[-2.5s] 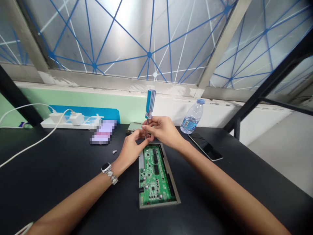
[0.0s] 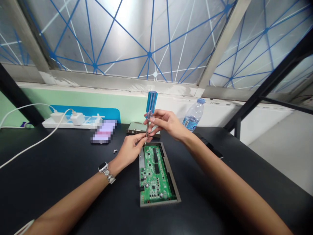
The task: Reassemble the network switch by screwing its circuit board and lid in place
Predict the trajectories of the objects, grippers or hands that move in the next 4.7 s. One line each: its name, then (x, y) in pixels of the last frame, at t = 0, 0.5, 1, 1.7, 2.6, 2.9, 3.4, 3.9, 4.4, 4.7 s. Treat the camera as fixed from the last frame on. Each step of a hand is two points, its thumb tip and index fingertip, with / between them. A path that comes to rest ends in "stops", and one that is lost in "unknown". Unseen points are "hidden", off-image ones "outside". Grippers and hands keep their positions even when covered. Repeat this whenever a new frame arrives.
blue-handled screwdriver: (150, 113) (151, 113) (151, 114) (150, 113) (151, 113) (150, 115) (148, 114) (158, 108) (161, 109) (164, 112)
switch base with green circuit board: (157, 174) (157, 174) (157, 174) (157, 174) (157, 174) (156, 174) (146, 172) stops
small silver screw: (114, 152) (114, 152) (114, 152) hidden hidden hidden hidden hidden (115, 151) (121, 148)
left hand: (148, 138)/(153, 136) (148, 138)/(152, 136) (148, 138)/(152, 138) (142, 143)/(147, 140) (141, 142)/(144, 145) (140, 142)/(142, 146) (134, 141)/(136, 143) (125, 144)/(124, 144) (116, 148)/(116, 151) (135, 138)/(134, 142)
right hand: (149, 120)/(149, 119) (146, 119)/(155, 117) (146, 121)/(150, 117) (150, 122)/(153, 117) (150, 123)/(154, 117) (149, 122)/(153, 116) (146, 119)/(150, 115) (153, 110)/(158, 111) (159, 108)/(161, 111) (156, 110)/(164, 111)

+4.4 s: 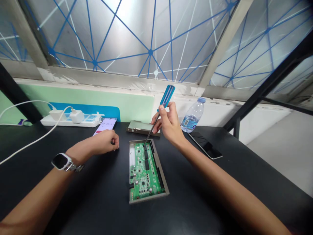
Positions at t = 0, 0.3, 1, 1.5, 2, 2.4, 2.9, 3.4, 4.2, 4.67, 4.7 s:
blue-handled screwdriver: (162, 108) (165, 110) (170, 110) (171, 110) (169, 109) (167, 105) (160, 109) (158, 110) stops
small silver screw: (115, 149) (121, 147) (139, 140) (141, 140) (143, 141) (148, 141) hidden hidden hidden hidden hidden
left hand: (116, 147)/(116, 149) (135, 137)/(134, 140) (138, 136)/(135, 142) (141, 144)/(140, 141) (140, 143)/(140, 143) (146, 143)/(144, 144) (151, 137)/(151, 139) (154, 137)/(153, 136) (152, 136)/(155, 139) (155, 136)/(152, 134) (156, 136)/(151, 135)
right hand: (160, 106)/(162, 110) (157, 109)/(165, 109) (166, 106)/(171, 104) (167, 106)/(171, 104) (165, 105)/(169, 105) (160, 103)/(163, 104) (154, 110)/(160, 111) (151, 112)/(157, 113) (153, 125)/(148, 123) (152, 126)/(154, 127) (151, 126)/(154, 127)

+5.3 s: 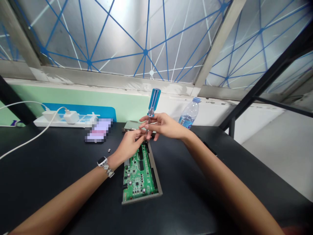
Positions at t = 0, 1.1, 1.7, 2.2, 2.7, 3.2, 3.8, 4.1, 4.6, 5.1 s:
left hand: (148, 136)/(149, 139) (150, 136)/(149, 137) (151, 136)/(153, 135) (149, 135)/(149, 136) (148, 135)/(153, 135) (147, 135)/(151, 136) (147, 135)/(152, 133) (147, 134)/(151, 133) (147, 135)/(151, 136) (139, 140)/(142, 141)
right hand: (143, 127)/(140, 122) (141, 126)/(147, 128) (145, 125)/(141, 124) (143, 125)/(150, 128) (145, 127)/(148, 126) (148, 119)/(145, 116) (146, 117)/(156, 117) (144, 117)/(154, 117) (150, 119)/(149, 117) (149, 120)/(153, 115)

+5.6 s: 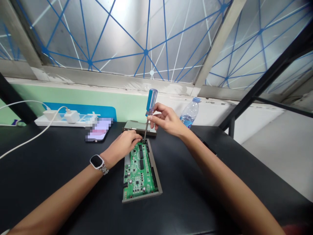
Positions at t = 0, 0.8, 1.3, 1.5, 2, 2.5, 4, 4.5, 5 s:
blue-handled screwdriver: (150, 112) (150, 108) (185, 118) (181, 129) (174, 135) (170, 137) (170, 139) stops
switch base with green circuit board: (140, 170) (143, 172) (146, 173) (146, 173) (128, 173) (127, 168) stops
small silver screw: (109, 149) (109, 149) (109, 149) (109, 149) (109, 149) (109, 149) hidden (132, 141) (133, 142)
left hand: (140, 139)/(143, 141) (137, 139)/(141, 137) (150, 158)/(152, 146) (152, 157)/(150, 153) (123, 153)/(128, 136) (109, 145)/(107, 145) (129, 138)/(133, 143) stops
right hand: (148, 119)/(154, 115) (144, 115)/(152, 112) (183, 115)/(186, 116) (183, 125)/(185, 128) (176, 130)/(178, 133) (173, 132)/(176, 134) (168, 136)/(172, 137) stops

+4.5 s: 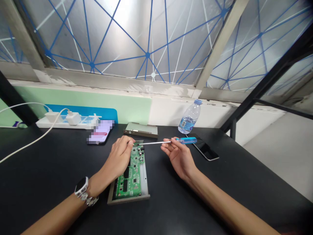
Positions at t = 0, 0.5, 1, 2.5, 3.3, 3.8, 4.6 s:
blue-handled screwdriver: (170, 142) (170, 142) (170, 142) (140, 108) (144, 111) (143, 113) (149, 113)
switch base with green circuit board: (130, 171) (130, 171) (130, 171) (130, 171) (135, 176) (135, 174) (136, 173)
left hand: (131, 141)/(134, 145) (132, 142)/(134, 147) (132, 142)/(135, 147) (135, 140)/(139, 141) (133, 146)/(142, 143) (135, 143)/(141, 140) (150, 136)/(146, 138)
right hand: (171, 140)/(174, 140) (171, 140)/(174, 141) (171, 140)/(174, 141) (137, 119)/(138, 122) (141, 122)/(143, 125) (139, 124)/(144, 128) (140, 125)/(149, 126)

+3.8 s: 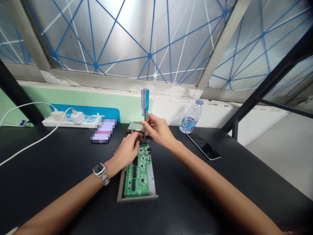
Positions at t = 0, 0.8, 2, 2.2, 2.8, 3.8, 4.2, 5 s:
left hand: (138, 142)/(143, 139) (152, 135)/(148, 137) (152, 136)/(147, 135) (151, 135)/(148, 136) (150, 135)/(153, 138) (150, 134)/(152, 135) (151, 135)/(149, 134) (151, 135)/(154, 135)
right hand: (142, 123)/(146, 127) (143, 124)/(152, 125) (145, 126)/(149, 126) (144, 126)/(148, 126) (147, 127)/(145, 125) (147, 125)/(145, 122) (146, 125)/(150, 124) (146, 120)/(149, 120)

